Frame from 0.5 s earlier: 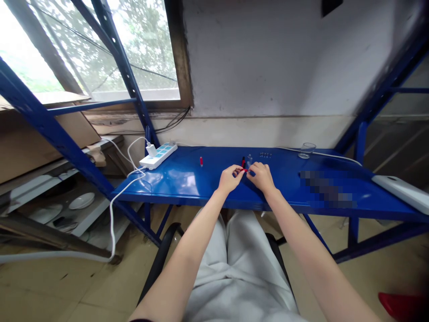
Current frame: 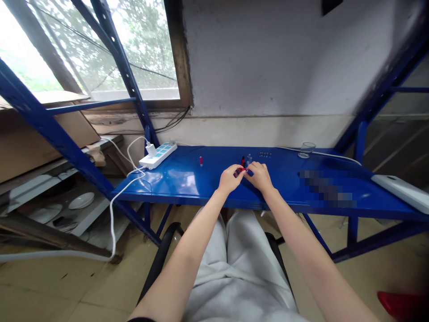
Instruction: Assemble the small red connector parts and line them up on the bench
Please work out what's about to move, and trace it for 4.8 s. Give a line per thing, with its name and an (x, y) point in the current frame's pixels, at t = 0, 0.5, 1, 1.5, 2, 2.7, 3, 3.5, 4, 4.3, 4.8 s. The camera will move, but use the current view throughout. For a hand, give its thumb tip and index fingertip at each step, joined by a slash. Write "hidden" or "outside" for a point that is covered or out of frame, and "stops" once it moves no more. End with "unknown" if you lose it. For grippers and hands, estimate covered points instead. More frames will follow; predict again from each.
red connector sleeve: (241, 169) (240, 166) (238, 168) (229, 165) (237, 170) stops
clear plastic connector insert: hidden hidden (243, 170) (245, 172) (254, 167) (254, 167) (253, 168) (253, 169) stops
left hand: (244, 172)/(244, 169) (241, 168)/(241, 167) (236, 165)/(236, 166) (228, 162)/(230, 166) (236, 167)/(236, 170) (235, 166)/(235, 169) stops
right hand: (247, 172)/(247, 173) (246, 172)/(246, 173) (241, 172)/(240, 172) (252, 176)/(252, 179) (262, 170)/(264, 171) (260, 171)/(263, 170) (255, 172)/(255, 169) (247, 171)/(249, 170) (249, 174)/(252, 173) (249, 174)/(257, 176) (254, 176)/(257, 177)

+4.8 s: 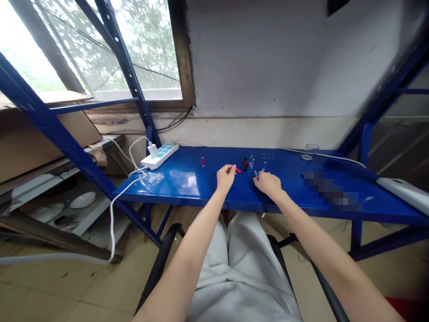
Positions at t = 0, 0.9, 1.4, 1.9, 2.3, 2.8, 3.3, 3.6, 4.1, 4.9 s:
red connector sleeve: (238, 171) (228, 166) (228, 167) (236, 168) (236, 166) (220, 157) (211, 159) stops
clear plastic connector insert: (256, 174) (235, 169) (234, 168) (238, 169) (239, 168) (221, 161) (211, 164) (208, 165) (208, 165) hidden
left hand: (236, 165)/(237, 170) (222, 162)/(226, 165) (224, 164)/(228, 165) (232, 165)/(234, 166) (233, 161)/(233, 161) (218, 156)/(221, 155) (209, 160)/(212, 159) (208, 159)/(210, 160) (206, 161)/(209, 160) (228, 162)/(232, 158)
right hand: (257, 177)/(260, 178) (240, 174)/(241, 175) (238, 171)/(238, 171) (240, 171)/(240, 171) (240, 170)/(239, 170) (241, 171)/(238, 168) (242, 171)/(238, 168) (242, 171)/(238, 169) (242, 171)/(238, 169) (270, 165)/(269, 161)

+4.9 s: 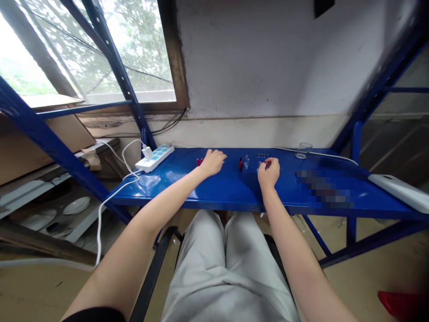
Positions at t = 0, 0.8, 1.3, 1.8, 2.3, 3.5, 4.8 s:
black connector sleeve: (241, 162) (240, 163) (230, 167) (231, 168) (234, 170) (235, 170) (208, 161)
clear plastic connector insert: hidden hidden (244, 166) (238, 167) (237, 170) (237, 170) (208, 167)
left hand: (223, 163)/(227, 160) (238, 169)/(241, 168) (228, 168)/(228, 166) (228, 169)/(228, 166) (232, 172)/(232, 169) (232, 169)/(233, 166) (207, 159)/(208, 160)
right hand: (264, 165)/(263, 161) (257, 171)/(259, 170) (247, 170)/(247, 170) (242, 171)/(241, 171) (240, 171)/(238, 166) stops

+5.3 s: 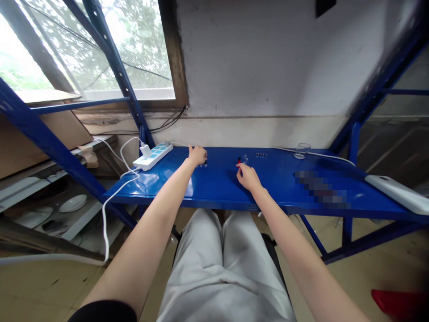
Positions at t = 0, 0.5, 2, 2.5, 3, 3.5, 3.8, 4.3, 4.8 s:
red connector sleeve: (239, 165) (239, 165) (232, 166) (227, 166) (226, 166) (224, 165) (224, 165) (230, 168) (232, 170)
clear plastic connector insert: hidden hidden (244, 164) (234, 165) (233, 166) (233, 166) (232, 167) (233, 169) (234, 171)
left hand: (206, 159)/(206, 158) (211, 158)/(210, 154) (229, 167)/(229, 166) (222, 167)/(222, 167) (221, 167)/(221, 167) (219, 166)/(220, 166) (219, 166)/(220, 165) (227, 168)/(226, 166) (230, 171)/(230, 170)

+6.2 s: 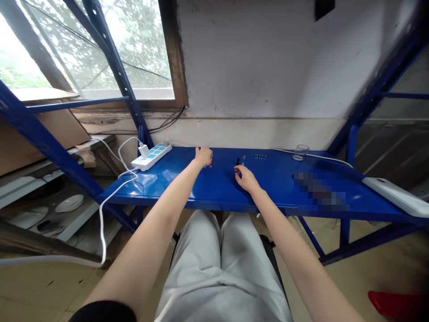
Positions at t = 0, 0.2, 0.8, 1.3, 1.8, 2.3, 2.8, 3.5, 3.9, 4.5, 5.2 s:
black connector sleeve: (238, 161) (238, 161) (238, 161) (238, 161) (232, 165) (225, 166) (225, 167) (224, 166) (224, 165) (224, 167) (230, 169)
clear plastic connector insert: (243, 164) (243, 164) (243, 164) (243, 164) (244, 164) (240, 167) (234, 165) (232, 165) (232, 166) stops
left hand: (211, 160)/(212, 160) (210, 160)/(211, 160) (234, 159)/(238, 150) (237, 165)/(239, 157) (229, 167)/(230, 165) (222, 168)/(221, 166) (222, 169)/(222, 167) (220, 168)/(221, 165) (221, 167)/(220, 162) (221, 166)/(221, 166) (229, 169)/(228, 169)
right hand: (237, 174)/(233, 169) (237, 174)/(233, 169) (255, 168)/(254, 165) (252, 169)/(250, 166) (238, 169)/(240, 165) (240, 166)/(240, 165) (240, 163)/(242, 166) (239, 164)/(239, 166) stops

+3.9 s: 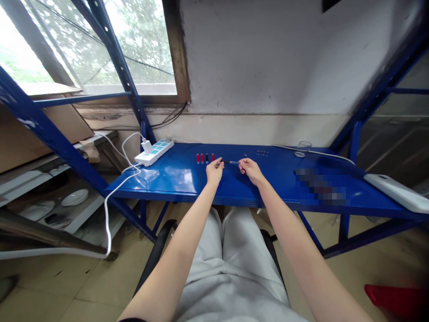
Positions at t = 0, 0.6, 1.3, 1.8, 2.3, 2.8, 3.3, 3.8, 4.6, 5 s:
black connector sleeve: (226, 161) (227, 162) (233, 165) (234, 165) (228, 162) (220, 159) (217, 158) stops
clear plastic connector insert: (234, 162) (234, 162) (235, 165) (236, 166) (229, 164) (220, 163) (217, 163) stops
left hand: (223, 163)/(222, 158) (223, 162)/(223, 162) (231, 165)/(230, 164) (231, 164)/(230, 163) (226, 163)/(225, 160) (205, 162)/(207, 160) (204, 163)/(205, 161) (210, 160)/(216, 164) (228, 168)/(229, 173) (225, 165)/(227, 171)
right hand: (240, 161)/(240, 163) (239, 162)/(240, 163) (239, 162)/(239, 163) (237, 163)/(237, 164) (226, 168)/(230, 168) (218, 165)/(221, 165) (216, 164)/(217, 163) (227, 167)/(227, 166) (235, 169)/(233, 171) (235, 169)/(233, 171)

